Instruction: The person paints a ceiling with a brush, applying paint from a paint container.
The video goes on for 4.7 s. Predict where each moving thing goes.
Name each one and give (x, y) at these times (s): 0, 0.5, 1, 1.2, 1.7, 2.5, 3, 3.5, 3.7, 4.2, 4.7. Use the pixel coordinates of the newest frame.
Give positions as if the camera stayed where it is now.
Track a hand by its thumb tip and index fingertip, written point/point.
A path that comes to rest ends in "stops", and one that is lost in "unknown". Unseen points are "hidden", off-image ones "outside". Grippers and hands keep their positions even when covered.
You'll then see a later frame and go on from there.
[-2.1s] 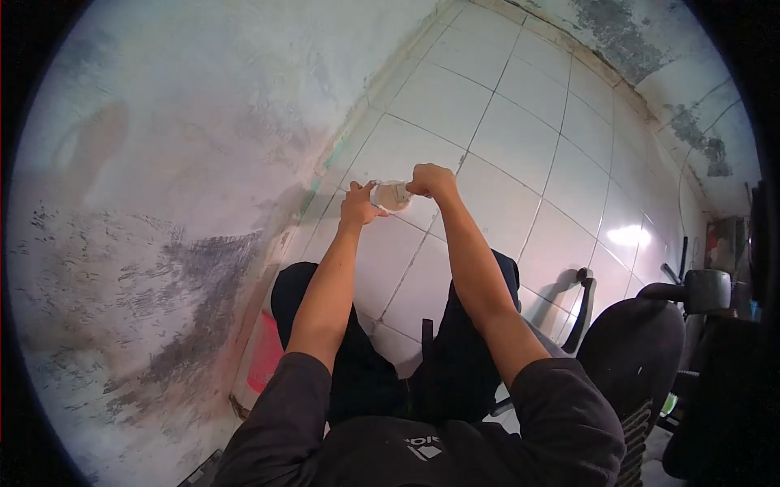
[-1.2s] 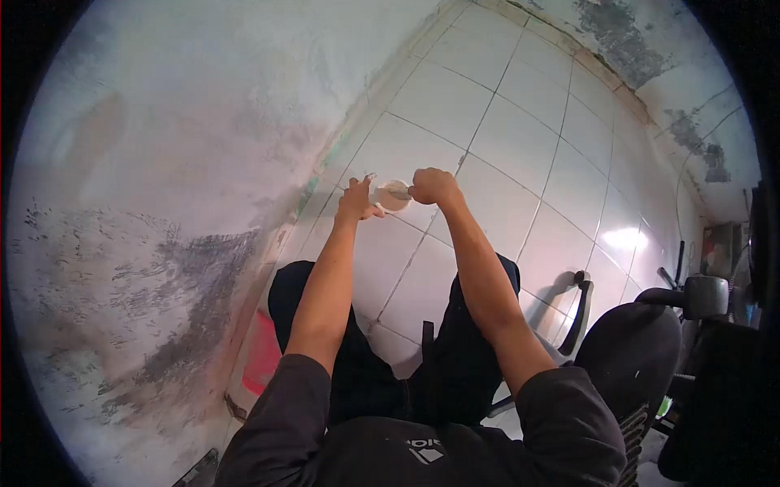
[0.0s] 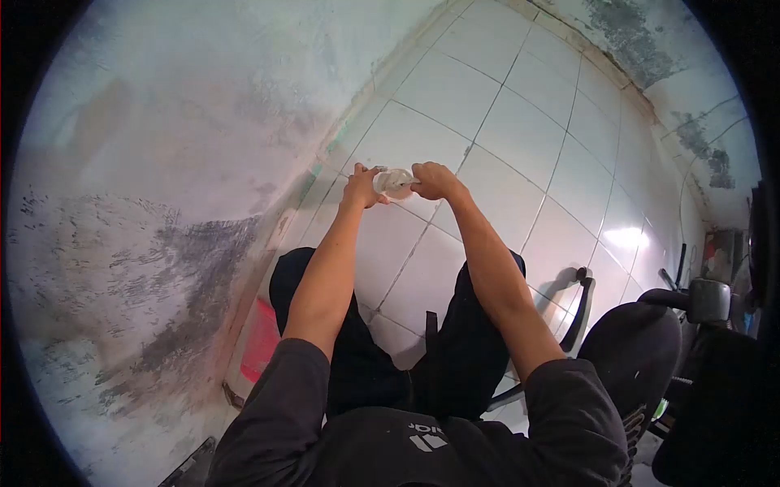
paintbrush: (405, 184) (407, 186) (407, 185) (404, 184) (401, 184) (404, 184) (418, 181) (425, 171) (427, 180) hidden hidden
left hand: (385, 204)/(380, 169) (385, 205)/(377, 167) (385, 206)/(378, 170) (387, 206)/(379, 169) (390, 206)/(380, 170) (388, 205)/(381, 170) (387, 206)/(375, 167) (379, 205)/(356, 173) (370, 215)/(340, 196) unknown
right hand: (414, 187)/(419, 177) (420, 186)/(428, 181) (420, 185)/(426, 187) (416, 182)/(426, 188) (415, 180)/(424, 192) (415, 181)/(424, 193) (435, 178)/(442, 189) (453, 183)/(460, 193) (461, 185)/(455, 205) unknown

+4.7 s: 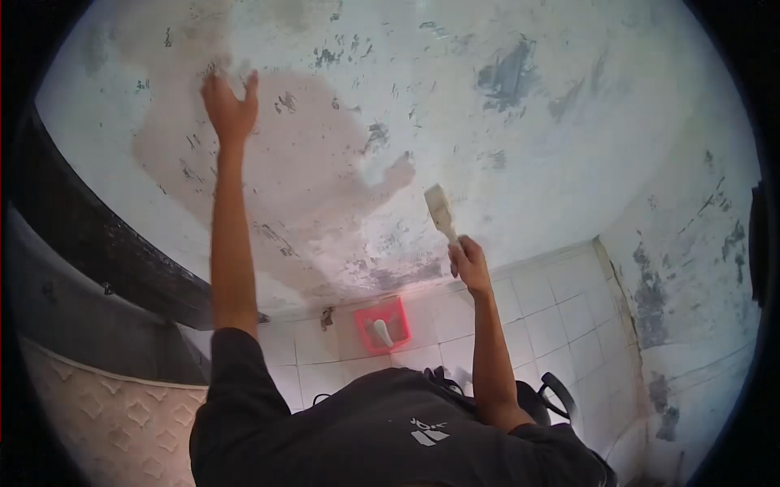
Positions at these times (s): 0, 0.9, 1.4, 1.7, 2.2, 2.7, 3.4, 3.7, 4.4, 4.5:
paintbrush: (444, 219) (391, 84) (402, 207) (401, 166) (402, 88) (404, 121) (411, 183) (408, 137) (406, 131) (406, 150)
left hand: (256, 72)/(232, 61) (215, 61)/(198, 40) stops
right hand: (453, 244)/(452, 246) (394, 121)/(405, 125) (411, 220)/(415, 221) (408, 180)/(419, 183) (407, 106)/(422, 116) (407, 148)/(416, 153) (416, 193)/(425, 196) (413, 155)/(424, 162) (409, 159)/(420, 154) (409, 174)/(417, 170)

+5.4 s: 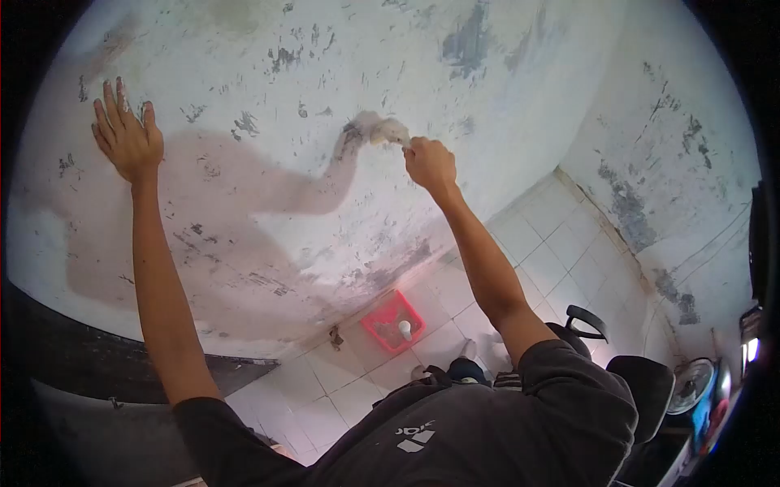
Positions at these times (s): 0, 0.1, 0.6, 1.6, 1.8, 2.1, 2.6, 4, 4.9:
paintbrush: (396, 134) (394, 123) (397, 80) (400, 192) (402, 199) (389, 145) (371, 37) (394, 174) outside
right hand: (409, 151)/(415, 152) (407, 142)/(414, 144) (408, 104)/(417, 107) (413, 199)/(415, 209) (412, 203)/(409, 214) (400, 150)/(404, 162) (392, 37)/(398, 49) (407, 177)/(409, 186) outside

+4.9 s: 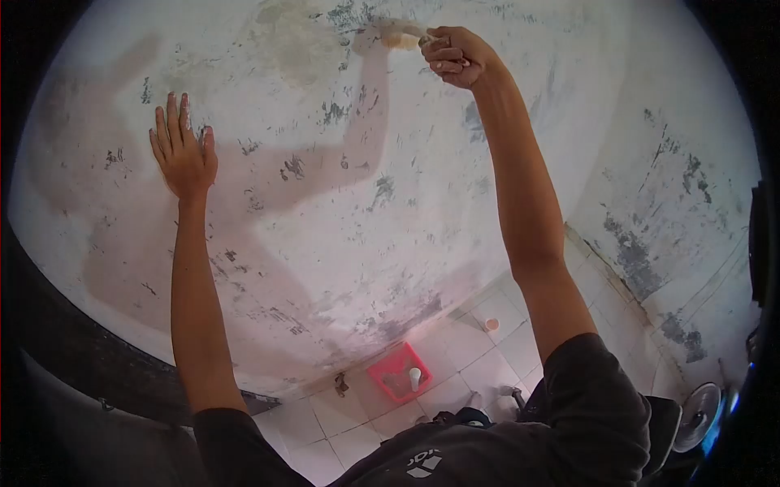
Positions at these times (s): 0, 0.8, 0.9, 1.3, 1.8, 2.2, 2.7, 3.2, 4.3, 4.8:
paintbrush: (408, 33) (399, 89) (405, 120) (422, 164) (428, 224) (422, 206) (439, 169) (423, 243) (436, 165) (421, 249)
right hand: (430, 31)/(434, 42) (430, 123)/(429, 126) (432, 151)/(431, 153) (451, 189)/(452, 191) (452, 233)/(448, 228) (444, 216)/(442, 214) (454, 203)/(457, 198) (435, 262)/(435, 262) (450, 196)/(454, 192) (436, 266)/(438, 262)

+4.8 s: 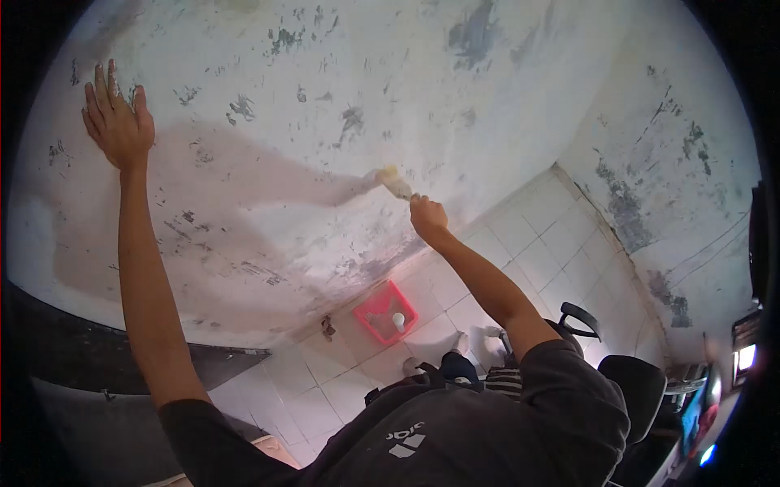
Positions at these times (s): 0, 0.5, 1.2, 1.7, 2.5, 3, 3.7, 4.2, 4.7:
paintbrush: (399, 186) (470, 298) (505, 325) (486, 325) (479, 321) (487, 320) (512, 290) (495, 260) (484, 260)
paint roller with white handle: (397, 320) (397, 320) (389, 327) (357, 364) (346, 380) (351, 379) (351, 379) hidden hidden
left hand: (139, 81)/(118, 58) (322, 260)/(293, 245) (383, 336)/(375, 323) (355, 369)/(345, 359) (350, 390)/(325, 377) (240, 433)/(246, 438) (529, 365)/(530, 362) (468, 266)/(465, 260) (470, 270)/(471, 251)
right hand: (416, 206)/(419, 200) (474, 313)/(477, 316) (508, 339)/(508, 347) (491, 341)/(491, 343) (484, 338)/(484, 341) (493, 336)/(492, 340) (515, 306)/(513, 310) (497, 267)/(496, 273) (489, 263)/(490, 268)

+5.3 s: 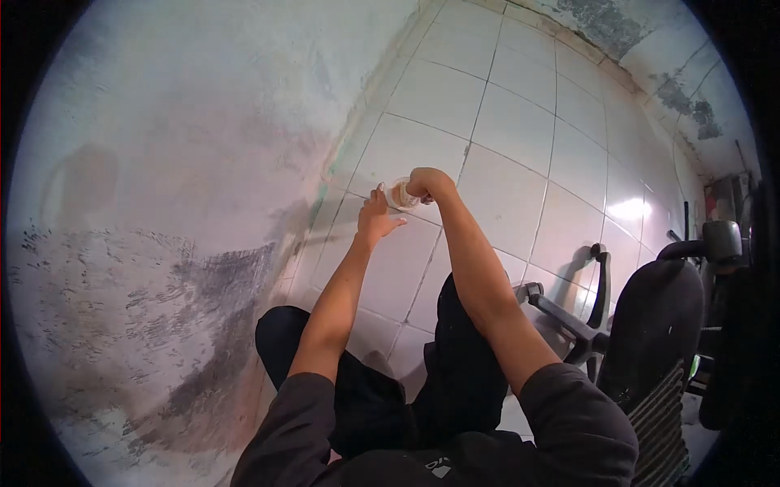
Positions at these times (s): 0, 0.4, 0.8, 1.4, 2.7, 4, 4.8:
paintbrush: (408, 191) (408, 191) (410, 193) (410, 192) (410, 190) (296, 286) (204, 281)
right hand: (418, 191)/(421, 197) (414, 193)/(419, 196) (423, 190)/(429, 197) (424, 190)/(431, 197) (430, 192)/(429, 185) (317, 288)/(323, 300) (226, 280)/(236, 299)

